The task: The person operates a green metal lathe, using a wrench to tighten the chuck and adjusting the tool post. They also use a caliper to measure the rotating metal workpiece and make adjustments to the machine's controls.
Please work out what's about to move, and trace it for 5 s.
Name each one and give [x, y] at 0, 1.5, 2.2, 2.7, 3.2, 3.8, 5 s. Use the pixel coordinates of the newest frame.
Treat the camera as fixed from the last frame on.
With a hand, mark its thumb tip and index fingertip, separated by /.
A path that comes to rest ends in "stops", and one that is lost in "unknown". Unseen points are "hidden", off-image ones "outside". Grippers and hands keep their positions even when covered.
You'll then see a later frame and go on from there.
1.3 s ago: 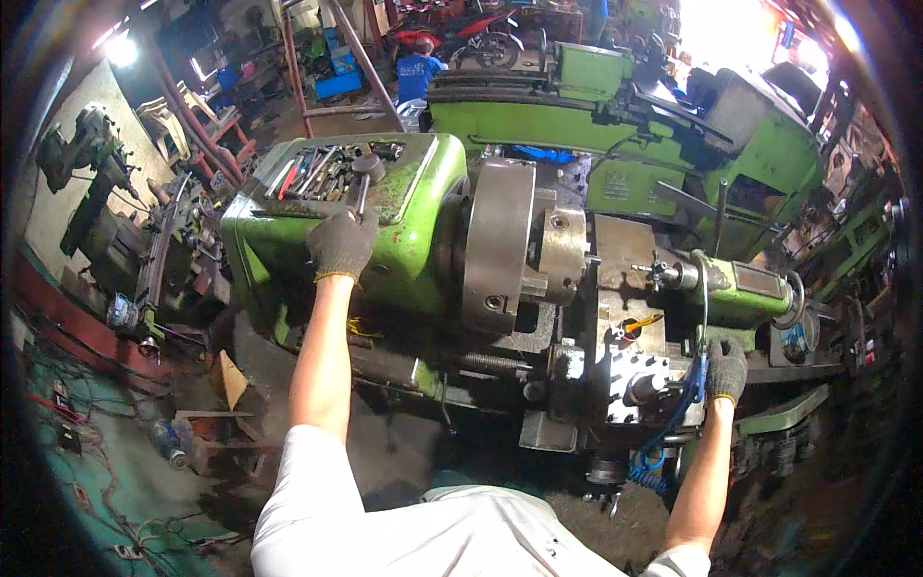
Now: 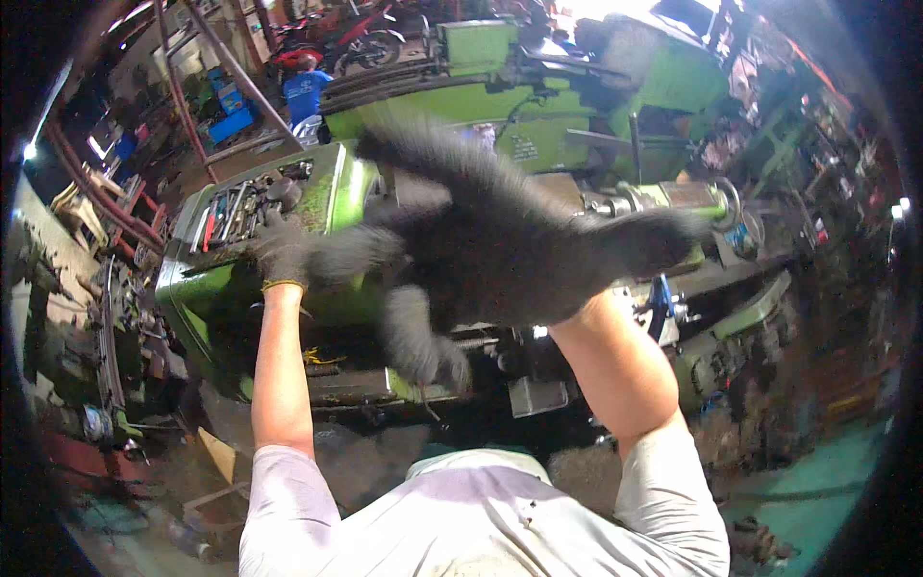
metal gear lever with black knob: [284, 211] [290, 205] [288, 203] [283, 203] [279, 218] [291, 196] [276, 228]
large round steel lathe chuck: [457, 224] [457, 224] [457, 224] [457, 224] [457, 224] [457, 224] [453, 203]
left hand: [318, 230]/[299, 207] [304, 240]/[291, 223] [317, 239]/[301, 223] [315, 225]/[301, 212] [272, 238]/[257, 250] [281, 213]/[260, 196] [477, 193]/[404, 156]
right hand: [513, 173]/[371, 154] [661, 287]/[662, 263] [673, 275]/[678, 276] [675, 272]/[683, 276] [666, 270]/[667, 271] [659, 275]/[660, 273] [672, 261]/[676, 263]

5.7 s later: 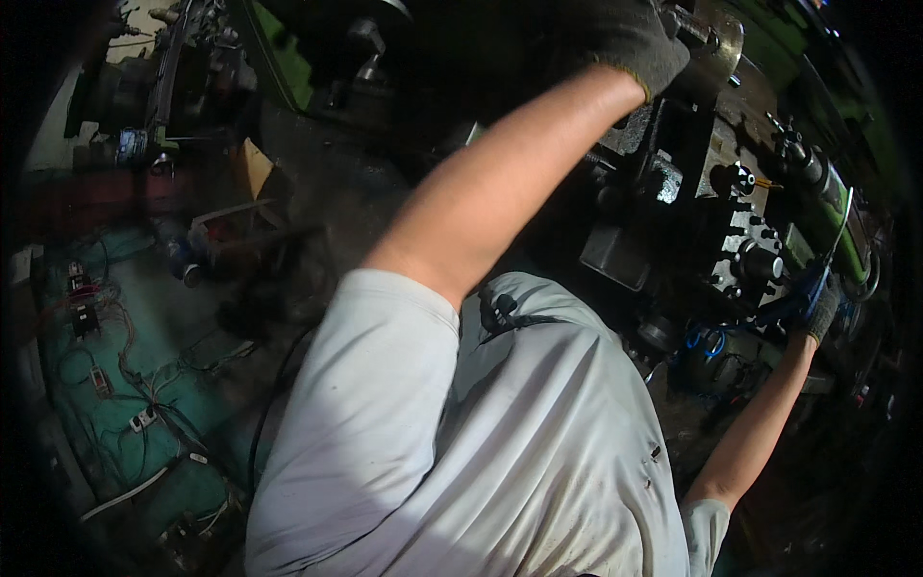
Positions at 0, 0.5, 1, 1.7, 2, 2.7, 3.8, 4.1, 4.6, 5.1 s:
large round steel lathe chuck: [671, 32] [670, 17] [661, 10] [644, 11] [644, 11] [659, 16] outside [647, 5] [657, 10] [657, 10]
left hand: [665, 28]/outside [678, 77]/outside [623, 30]/outside outside outside outside [653, 56]/outside [641, 102]/[542, 24] outside outside

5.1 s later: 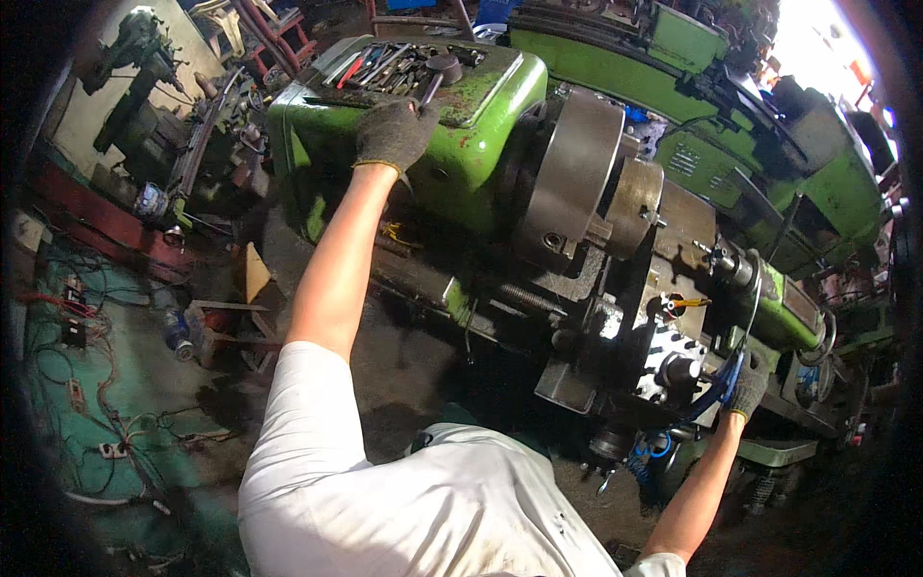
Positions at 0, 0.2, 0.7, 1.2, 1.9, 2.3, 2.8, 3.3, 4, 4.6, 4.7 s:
metal gear lever with black knob: [430, 91] [426, 81] [410, 92] [410, 92] [433, 71] [444, 91] stops
thin bent spindle control lever: [467, 343] [467, 343] [467, 343] [467, 343] [467, 343] [467, 343] [467, 343] [465, 331] [460, 324] hidden hidden
left hand: [426, 106]/[409, 115] [478, 94]/[461, 64] [624, 148]/[580, 92] [599, 171]/[557, 96] [480, 112]/[457, 79] [457, 102]/[434, 117] [496, 319]/[493, 306] [468, 346]/[471, 353] [466, 324]/[447, 325] [554, 351]/[553, 342] [566, 345]/[569, 334]

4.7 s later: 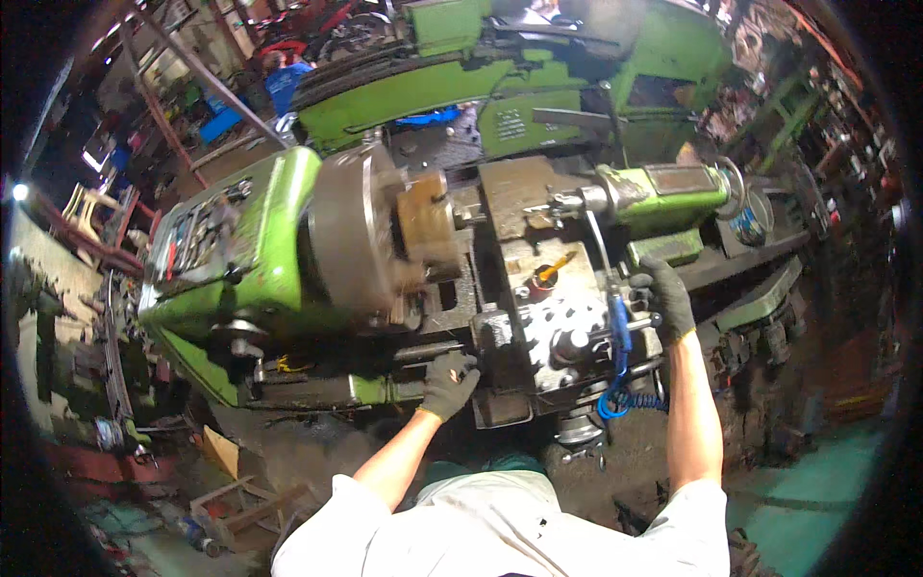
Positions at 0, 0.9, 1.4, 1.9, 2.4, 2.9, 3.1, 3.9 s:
small red cup with yellow brush: [544, 278] [542, 275] [537, 272] [536, 261] [535, 254] [533, 258] [530, 249] [520, 252]
left hand: [477, 372]/[474, 360] [547, 299]/[543, 264] [543, 297]/[533, 265] [539, 286]/[531, 254] [537, 279]/[532, 251] [535, 281]/[525, 251] [542, 275]/[530, 246] [536, 273]/[514, 248]
right hand: [651, 268]/[641, 262] [565, 294]/[567, 286] [565, 270]/[566, 254] [566, 276]/[564, 260] [564, 277]/[567, 266] [580, 283]/[557, 267] [581, 282]/[563, 267] [576, 254]/[574, 248]

